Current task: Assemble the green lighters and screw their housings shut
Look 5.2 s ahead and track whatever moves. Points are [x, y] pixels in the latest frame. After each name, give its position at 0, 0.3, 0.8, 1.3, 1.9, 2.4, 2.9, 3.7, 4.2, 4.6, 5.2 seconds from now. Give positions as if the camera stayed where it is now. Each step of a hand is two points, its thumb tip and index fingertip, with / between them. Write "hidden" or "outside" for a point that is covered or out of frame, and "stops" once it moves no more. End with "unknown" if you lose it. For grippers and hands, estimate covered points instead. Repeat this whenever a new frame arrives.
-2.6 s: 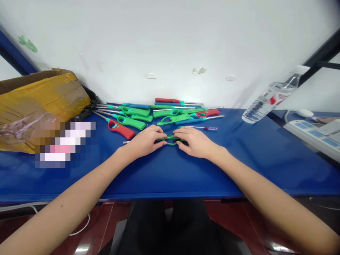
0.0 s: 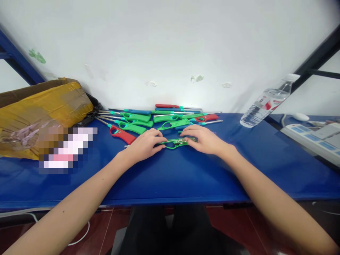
left hand: [164, 146]/[167, 142] [165, 147]/[168, 143] [166, 148]/[168, 143] [174, 149]/[177, 143] [174, 151]/[177, 145] [177, 153]/[178, 145] [175, 151]/[177, 143] [173, 142]/[176, 141] stops

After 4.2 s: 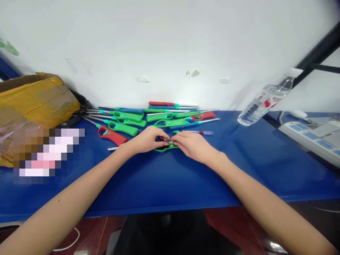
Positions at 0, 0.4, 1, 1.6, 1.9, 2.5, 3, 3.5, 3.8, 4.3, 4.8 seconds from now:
left hand: [168, 144]/[171, 143] [168, 144]/[171, 144] [169, 144]/[169, 144] [169, 144]/[170, 145] [169, 144]/[170, 145] [168, 149]/[170, 147] [167, 152]/[171, 149] [166, 153]/[169, 141] [167, 153]/[171, 142] stops

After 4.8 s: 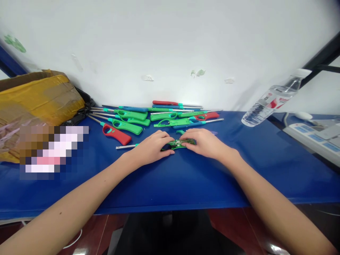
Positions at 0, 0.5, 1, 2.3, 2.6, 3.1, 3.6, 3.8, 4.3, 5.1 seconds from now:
left hand: [174, 153]/[175, 143] [174, 152]/[175, 143] [174, 152]/[176, 146] [174, 152]/[180, 146] [174, 152]/[179, 144] [174, 152]/[176, 138] [174, 152]/[178, 145] [174, 152]/[179, 145] [161, 148]/[165, 139] [160, 150]/[165, 143]

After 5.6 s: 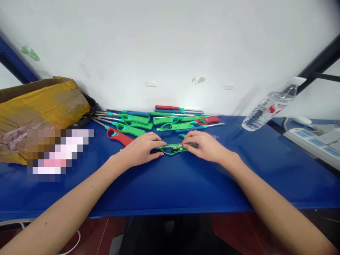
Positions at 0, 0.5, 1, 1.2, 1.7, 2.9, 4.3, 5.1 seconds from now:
small teal trigger piece: [182, 136] [182, 136] [182, 136] [182, 135] [176, 132] [171, 146] [173, 148] [173, 148]
left hand: [163, 153]/[168, 146] [165, 153]/[169, 146] [167, 153]/[169, 146] [168, 153]/[170, 146] [169, 146]/[170, 132] [167, 144]/[169, 145] [163, 145]/[166, 146] [162, 146]/[166, 148]
right hand: [186, 146]/[182, 147] [188, 136]/[182, 134] [186, 138]/[182, 140] [185, 138]/[181, 138] [178, 139]/[173, 126] [175, 147]/[172, 149] [180, 148]/[178, 151] [182, 147]/[179, 150]

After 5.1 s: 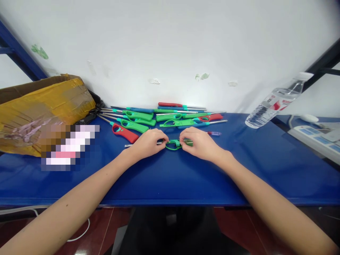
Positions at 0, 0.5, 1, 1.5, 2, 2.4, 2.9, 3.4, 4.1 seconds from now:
left hand: [165, 142]/[169, 144] [167, 143]/[168, 144] [167, 142]/[172, 142] [169, 145]/[171, 144] [176, 147]/[177, 144] [176, 145]/[177, 144] [174, 146]/[174, 144] [173, 143]/[174, 142] [174, 140]/[173, 138]
right hand: [184, 143]/[182, 146] [182, 142]/[179, 145] [181, 142]/[179, 146] [181, 142]/[179, 146] [183, 141]/[180, 142] [181, 146]/[180, 145] [180, 147]/[178, 149] [179, 147]/[176, 148] [177, 146]/[175, 148]

